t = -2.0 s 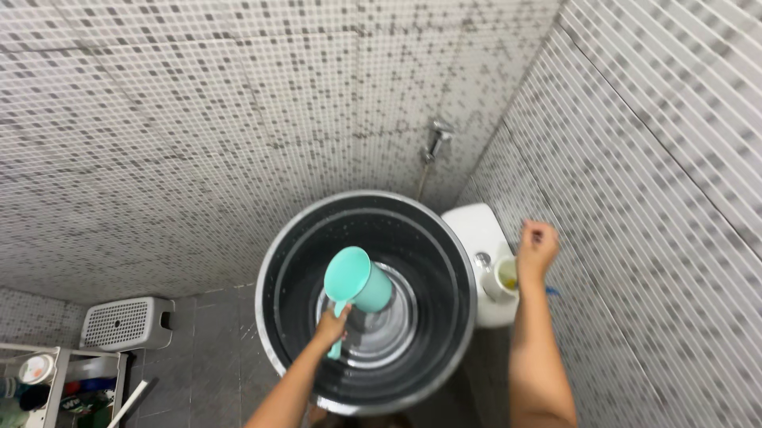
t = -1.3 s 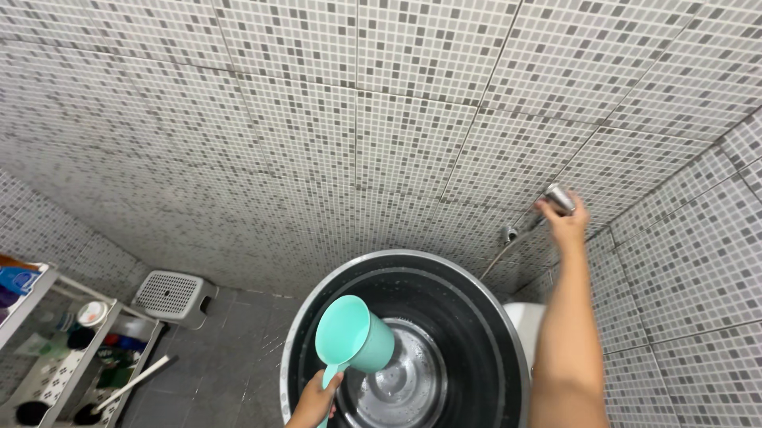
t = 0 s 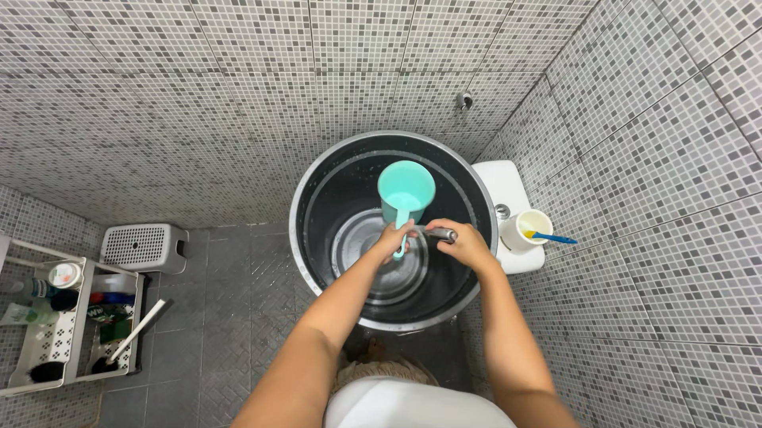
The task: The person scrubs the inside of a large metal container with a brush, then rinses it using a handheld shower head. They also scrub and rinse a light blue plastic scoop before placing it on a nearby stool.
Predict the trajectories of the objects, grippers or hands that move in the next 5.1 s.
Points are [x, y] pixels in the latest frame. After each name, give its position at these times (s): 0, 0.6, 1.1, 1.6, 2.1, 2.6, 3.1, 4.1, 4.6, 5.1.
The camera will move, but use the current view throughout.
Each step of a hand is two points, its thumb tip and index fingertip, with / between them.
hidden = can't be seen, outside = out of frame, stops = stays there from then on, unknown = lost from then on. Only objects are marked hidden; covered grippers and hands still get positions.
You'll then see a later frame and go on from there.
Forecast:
light blue plastic scoop: [406, 191] [413, 190] [423, 201] [406, 200] [406, 203] [413, 187] [408, 188] [423, 217] [412, 212] [406, 204]
chrome handheld shower head: [443, 234] [450, 250] [440, 262] [438, 269] [436, 269] [444, 258] [448, 256] [450, 257] [446, 261] [443, 266]
left hand: [413, 223]/[412, 228] [424, 235]/[419, 233] [408, 228]/[415, 231] [405, 228]/[413, 233] [404, 226]/[415, 237] [417, 237]/[415, 239] [417, 238]/[414, 233] [403, 225]/[409, 238] [421, 239]/[421, 241] [406, 229]/[415, 229]
right hand: [440, 250]/[429, 232] [444, 261]/[437, 241] [434, 271]/[427, 253] [434, 276]/[425, 259] [432, 278]/[423, 259] [435, 269]/[429, 249] [437, 267]/[432, 247] [441, 265]/[438, 244] [438, 268]/[435, 246] [437, 274]/[429, 254]

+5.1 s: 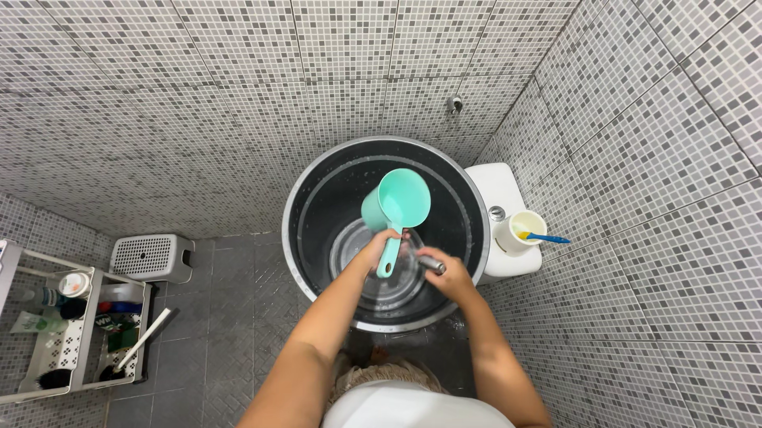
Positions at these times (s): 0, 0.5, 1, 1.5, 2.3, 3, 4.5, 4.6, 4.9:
light blue plastic scoop: [398, 204] [402, 201] [421, 193] [423, 193] [401, 205] [403, 194] [403, 216] [404, 218] [412, 231]
chrome handheld shower head: [432, 264] [430, 266] [428, 261] [426, 265] [435, 263] [427, 265] [438, 257] [436, 257] [448, 247]
left hand: [398, 229]/[408, 229] [403, 224]/[413, 230] [408, 236]/[401, 235] [405, 237]/[405, 232] [410, 239]/[412, 238] [400, 235]/[400, 241] [395, 237]/[395, 242] [399, 243]/[393, 242] [401, 252]/[397, 254]
right hand: [427, 272]/[419, 253] [427, 274]/[418, 254] [423, 271]/[416, 251] [424, 273]/[416, 253] [427, 272]/[420, 254] [424, 273]/[418, 254] [431, 263]/[429, 244] [431, 263]/[428, 243] [438, 254]/[437, 235]

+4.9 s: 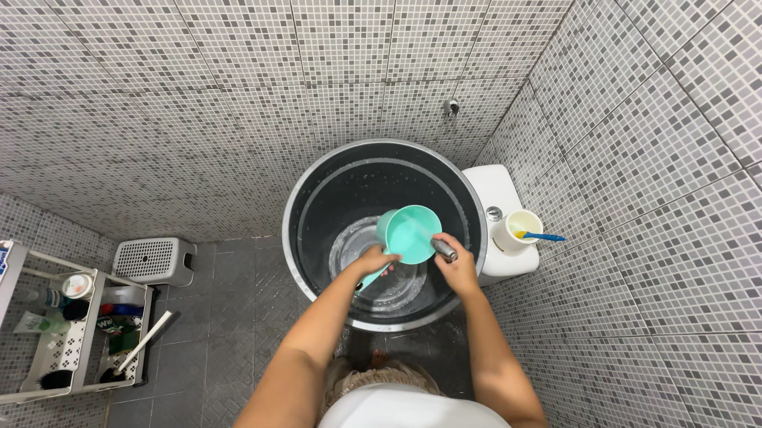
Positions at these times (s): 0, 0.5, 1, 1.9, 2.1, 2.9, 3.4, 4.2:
light blue plastic scoop: [410, 234] [406, 232] [399, 216] [405, 225] [406, 234] [401, 224] [402, 213] [416, 227]
left hand: [399, 255]/[395, 257] [398, 261]/[396, 253] [373, 248]/[374, 232] [378, 256]/[374, 242] [367, 250]/[368, 238] [381, 259]/[375, 231] [393, 256]/[387, 242] [391, 238]/[396, 253]

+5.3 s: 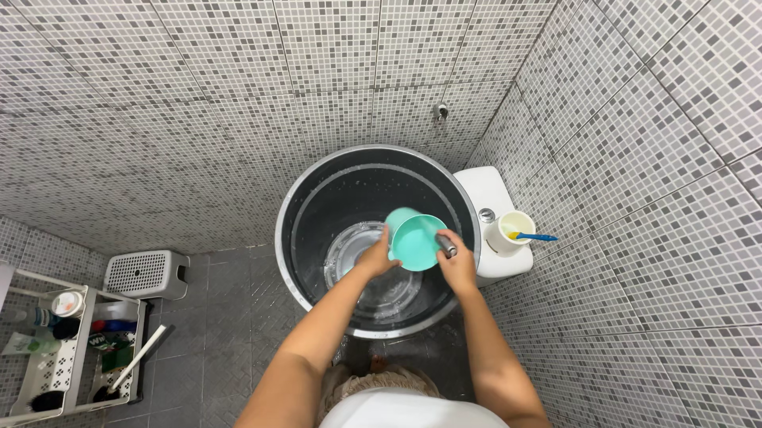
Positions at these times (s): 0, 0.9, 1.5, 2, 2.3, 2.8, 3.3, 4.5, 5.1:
light blue plastic scoop: [416, 240] [400, 208] [419, 236] [419, 236] [412, 226] [421, 235] [406, 220] [411, 219] [403, 215]
chrome handheld shower head: [446, 245] [429, 258] [458, 248] [428, 252] [435, 257] [451, 249] [427, 257] [422, 262] [427, 258]
left hand: [400, 265]/[386, 224] [386, 243]/[378, 229] [402, 254]/[403, 260] [408, 265]/[403, 259] [408, 258]/[405, 254] [407, 256]/[404, 258] [394, 237]/[404, 255] [409, 240]/[407, 235] [408, 248]/[407, 245]
right hand: [439, 251]/[440, 232] [423, 265]/[422, 246] [448, 251]/[452, 234] [423, 259]/[421, 240] [429, 264]/[428, 245] [441, 255]/[442, 236] [420, 265]/[416, 247] [417, 268]/[415, 248] [420, 264]/[421, 243]

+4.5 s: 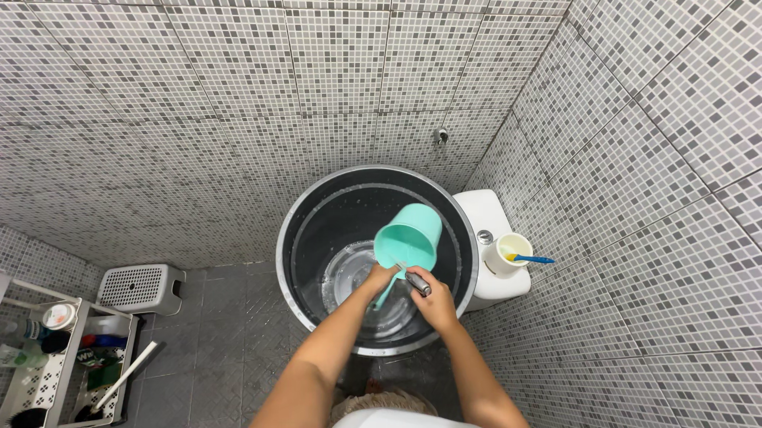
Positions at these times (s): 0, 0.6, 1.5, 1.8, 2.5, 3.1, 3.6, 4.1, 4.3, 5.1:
light blue plastic scoop: [407, 240] [399, 236] [403, 243] [403, 250] [397, 216] [405, 242] [418, 256] [400, 222] [398, 219] [389, 230]
chrome handheld shower head: [418, 283] [423, 279] [429, 282] [424, 283] [409, 299] [450, 267] [430, 276] [430, 277] [432, 274] [426, 305]
left hand: [405, 261]/[403, 256] [404, 269]/[403, 266] [365, 265]/[366, 254] [369, 269]/[365, 261] [402, 259]/[397, 260] [388, 261]/[394, 278] [396, 281]/[398, 289] [375, 269]/[371, 251] [371, 261]/[364, 249] [390, 266]/[389, 266]
right hand: [414, 289]/[412, 269] [416, 285]/[417, 264] [424, 285]/[425, 265] [418, 287]/[418, 268] [407, 308]/[400, 287] [444, 271]/[448, 254] [425, 280]/[423, 262] [427, 285]/[427, 264] [425, 284]/[425, 265] [417, 316]/[412, 295]

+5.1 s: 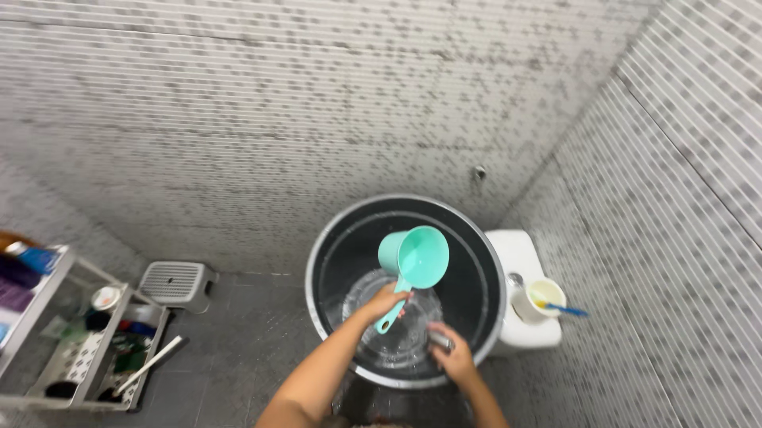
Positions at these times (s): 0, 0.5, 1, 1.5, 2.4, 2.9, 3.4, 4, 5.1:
light blue plastic scoop: [416, 258] [289, 260] [168, 276] [215, 207] [225, 254] [135, 283] [122, 252] [150, 240] [132, 247]
left hand: [411, 294]/[410, 293] [291, 293]/[304, 297] [189, 303]/[198, 310] [232, 247]/[237, 251] [248, 289]/[253, 290] [180, 305]/[187, 306] [161, 270]/[158, 270] [184, 256]/[180, 251] [177, 249]/[171, 260]
right hand: [431, 349]/[428, 327] [365, 360]/[359, 339] [432, 268]/[440, 259] [515, 272]/[526, 264] [437, 312]/[440, 304] [342, 242]/[347, 237] [163, 250]/[164, 258] [151, 239]/[153, 246] [176, 229]/[184, 232]

